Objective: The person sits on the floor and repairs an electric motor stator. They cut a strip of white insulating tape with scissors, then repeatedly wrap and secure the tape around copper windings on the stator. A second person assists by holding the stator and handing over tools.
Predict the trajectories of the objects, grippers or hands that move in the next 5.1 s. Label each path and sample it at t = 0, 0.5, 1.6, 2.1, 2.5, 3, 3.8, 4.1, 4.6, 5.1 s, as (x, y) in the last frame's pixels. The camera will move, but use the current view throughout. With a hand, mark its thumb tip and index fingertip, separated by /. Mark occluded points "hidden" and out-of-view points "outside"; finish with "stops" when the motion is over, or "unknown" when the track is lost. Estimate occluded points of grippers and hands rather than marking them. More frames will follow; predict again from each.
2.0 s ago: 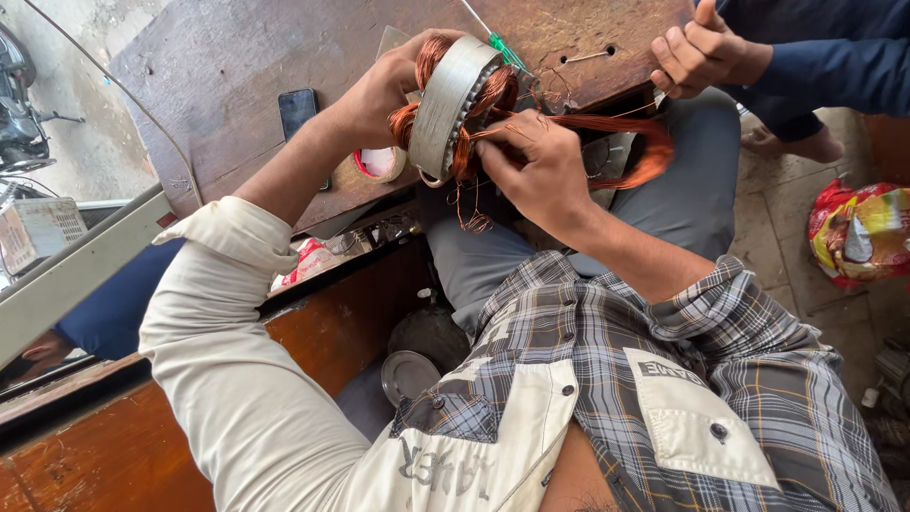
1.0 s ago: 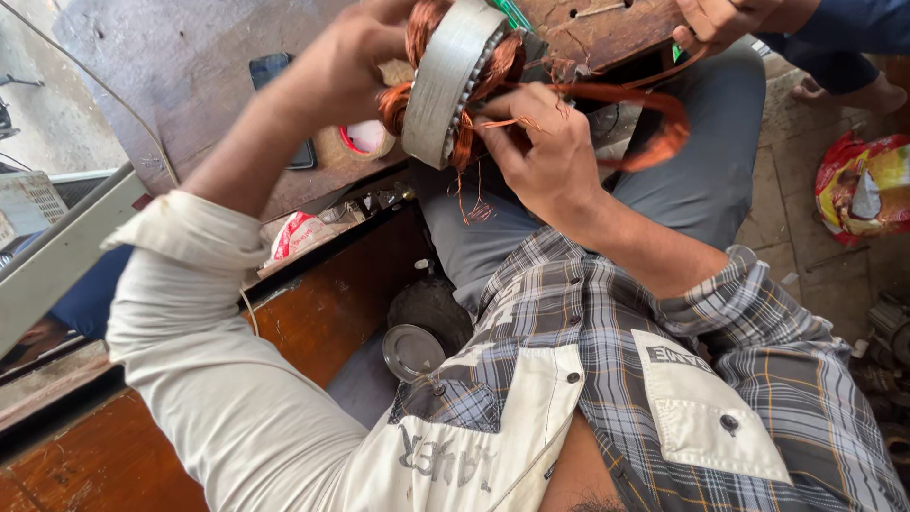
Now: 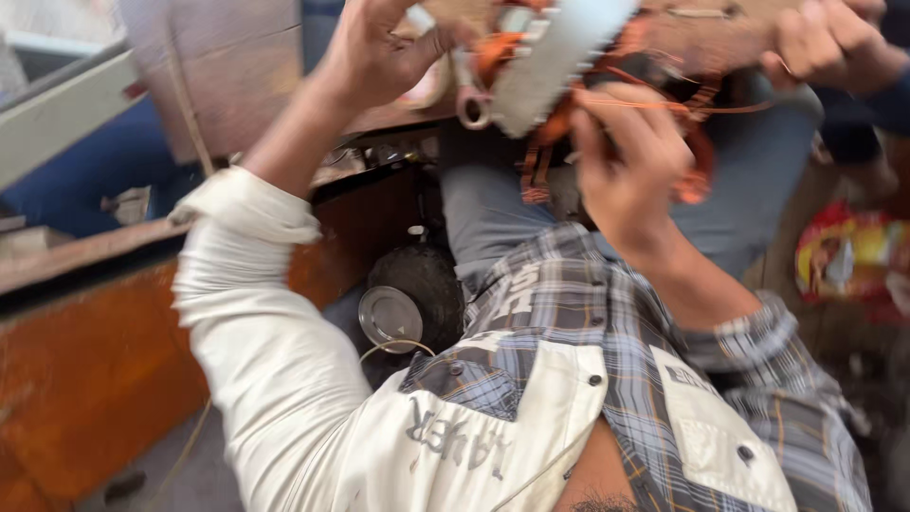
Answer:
motor stator with copper windings: (557, 60) (557, 60) (557, 60) (557, 60) (557, 60) (506, 35) (504, 42) (499, 43) stops
copper wire coil loop: (694, 164) (657, 163) stops
small white insulation strip: hidden hidden (460, 232) (484, 241) (511, 278) (531, 90) (523, 90) (520, 102) (514, 92) hidden
left hand: (454, 48)/(444, 17) (402, 52)/(396, 42) (454, 230)/(450, 211) (481, 255)/(482, 224) (489, 288)/(495, 277) (469, 143)/(466, 12) (460, 163)/outside (460, 162)/(489, 25) (467, 157)/(470, 44) (470, 135)/(481, 15)
right hand: (578, 110)/(580, 96) (491, 243)/(472, 239) (452, 245)/(451, 227) (489, 251)/(495, 234) (520, 277)/(525, 271) (546, 106)/(553, 97) (531, 98)/(542, 91) (521, 113)/(529, 97) (533, 123)/(532, 96) (529, 116)/(528, 82)

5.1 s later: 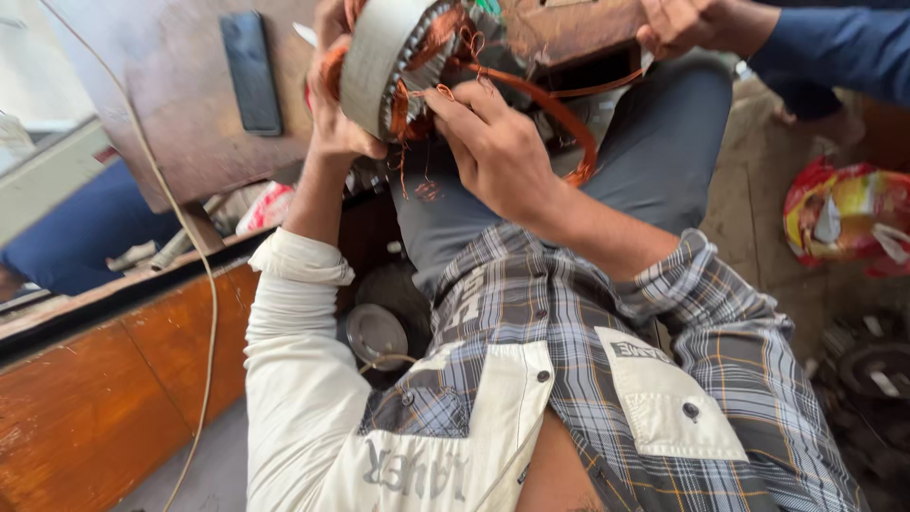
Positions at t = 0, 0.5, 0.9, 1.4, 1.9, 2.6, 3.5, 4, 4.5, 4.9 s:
motor stator with copper windings: (391, 64) (385, 50) (393, 59) (400, 60) (402, 49) (442, 85) (451, 75) (438, 66) (442, 75) (433, 70)
copper wire coil loop: (580, 149) (554, 145) (574, 177) (588, 178) (584, 143) (580, 87) (501, 143) (492, 141) (490, 154) (487, 154)
left hand: (392, 149)/(385, 36) (389, 53)/(396, 27) (384, 72)/(386, 44) (407, 79)/(404, 69) (395, 61)/(405, 61) (413, 85)/(438, 78) (412, 41)/(408, 19) (445, 92)/(459, 49) (442, 66)/(460, 9) (428, 59)/(431, 24)
right hand: (442, 122)/(430, 91) (515, 200)/(522, 188) (565, 246)/(562, 224) (574, 244)/(578, 225) (575, 208)/(577, 196) (487, 152)/(498, 127) (501, 84)/(503, 63) (494, 89)/(498, 70) (497, 92)/(498, 75) (492, 77)/(497, 64)

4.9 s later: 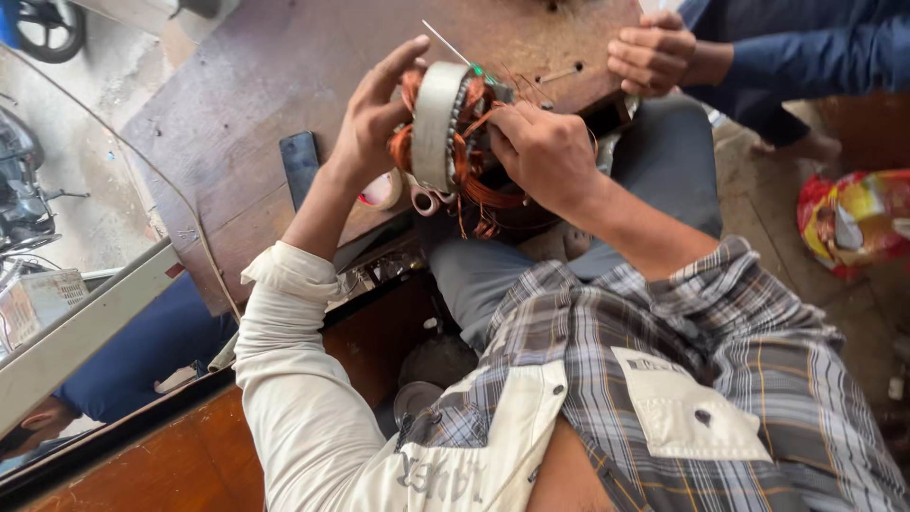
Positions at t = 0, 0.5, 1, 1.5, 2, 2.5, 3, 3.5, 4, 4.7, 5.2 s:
motor stator with copper windings: (439, 125) (438, 127) (443, 116) (456, 121) (430, 123) (440, 119) (416, 121) (417, 125) (421, 132) (426, 137) (432, 116)
copper wire coil loop: (495, 192) (490, 196) (472, 189) (480, 195) (449, 210) (489, 153) (499, 142) (525, 135) (525, 135) (551, 155) (526, 122)
left hand: (436, 122)/(436, 95) (443, 134)/(441, 102) (415, 119)/(408, 66) (418, 116)/(406, 110) (392, 134)/(383, 109) (408, 132)/(424, 117) (423, 144)/(425, 133) (419, 156)/(422, 139) (420, 158)/(423, 131) (411, 153)/(412, 130) (405, 194)/(409, 150)
right hand: (489, 125)/(491, 115) (491, 129)/(490, 120) (467, 120)/(469, 114) (478, 148)/(464, 133) (456, 186)/(441, 172) (503, 137)/(487, 104) (500, 187)/(480, 165) (451, 162)/(455, 151) (455, 170)/(455, 159) (464, 168)/(468, 161) (470, 160)/(473, 164)

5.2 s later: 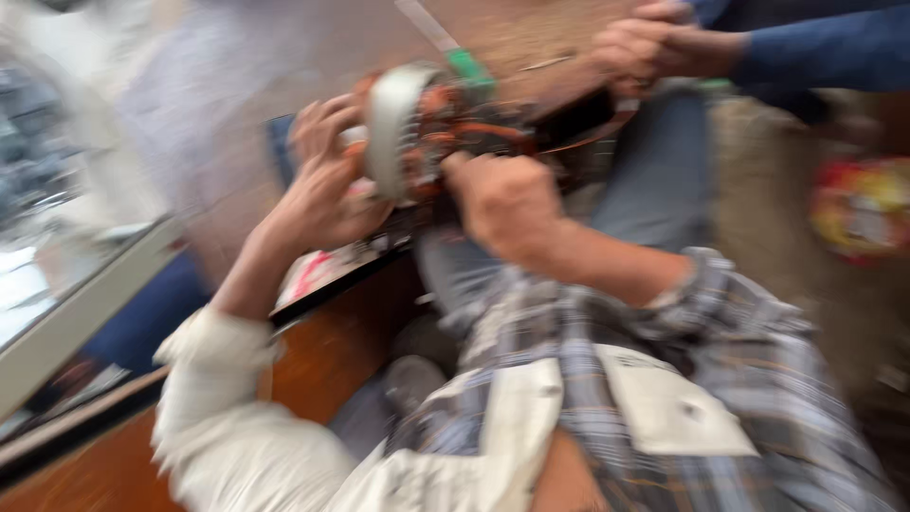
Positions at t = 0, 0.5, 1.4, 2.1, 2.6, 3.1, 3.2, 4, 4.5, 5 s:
motor stator with copper windings: (404, 131) (350, 158) (391, 129) (391, 129) (391, 129) (391, 129) (391, 129) (384, 126) (355, 160) (355, 160)
copper wire coil loop: (498, 139) (449, 192) (509, 145) stops
small white insulation strip: hidden hidden hidden hidden (424, 283) (473, 162) (455, 157) hidden hidden hidden
left hand: (381, 212)/(382, 167) (391, 212)/(336, 161) (362, 161)/(356, 156) (351, 160)/(345, 164) (438, 290)/(427, 264) (326, 213)/(300, 199) (379, 201)/(308, 157) (413, 204)/(337, 133) (372, 176)/(347, 136) (355, 150)/(363, 140)
right hand: (444, 178)/(447, 181) (473, 238)/(470, 227) (453, 282)/(446, 271) (455, 279)/(450, 268) (439, 291)/(426, 274) (492, 164)/(493, 151) (472, 161)/(472, 146) (457, 185)/(442, 164) (475, 178)/(448, 164) (479, 174)/(457, 149)

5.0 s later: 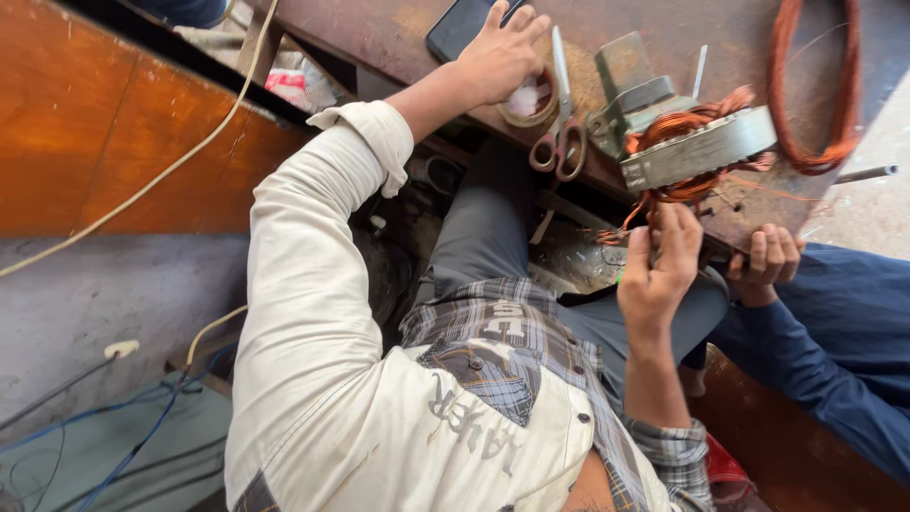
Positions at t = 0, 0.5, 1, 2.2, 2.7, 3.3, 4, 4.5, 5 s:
motor stator with copper windings: (697, 148) (697, 148) (697, 148) (696, 149) (665, 159) (661, 162) (653, 168) (652, 165) (665, 178)
small white insulation strip: hidden hidden (546, 119) (709, 172) (707, 176) (717, 176) hidden hidden hidden
left hand: (518, 75)/(531, 77) (506, 79)/(505, 74) (532, 112)/(538, 98) (701, 109)/(712, 107) (662, 140)/(650, 144) (650, 151)/(644, 150) (631, 149)/(632, 143) (628, 133)/(626, 127) (631, 135)/(621, 140)
right hand: (640, 230)/(657, 202) (638, 234)/(667, 206) (627, 265)/(634, 257) (711, 185)/(716, 182) (711, 183)/(720, 187) (706, 184)/(719, 181) (725, 196)/(734, 190) (719, 214)/(737, 199) (695, 226)/(701, 213)

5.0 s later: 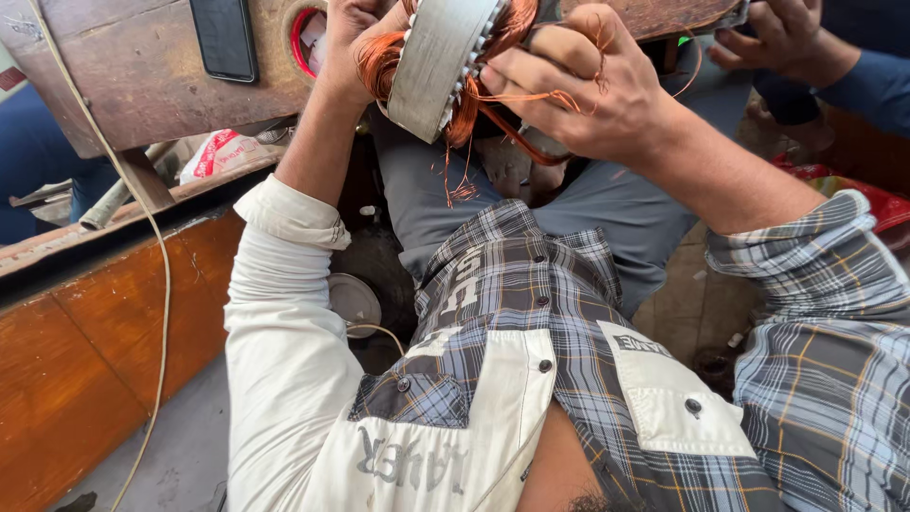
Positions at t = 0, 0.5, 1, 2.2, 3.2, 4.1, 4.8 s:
motor stator with copper windings: (444, 63) (396, 9) outside (398, 23) stops
copper wire coil loop: (533, 145) (518, 64) (515, 78) (524, 119) stops
left hand: (419, 12)/(418, 24) (404, 101)/outside (286, 5)/outside (404, 124)/(403, 80) (456, 208)/(430, 179) (555, 194)/(522, 115) (533, 185)/(518, 108)
right hand: (517, 88)/(499, 77) (485, 146)/(509, 77) (495, 138)/(510, 61) (669, 70)/(662, 19) outside outside (587, 114)/(587, 75)

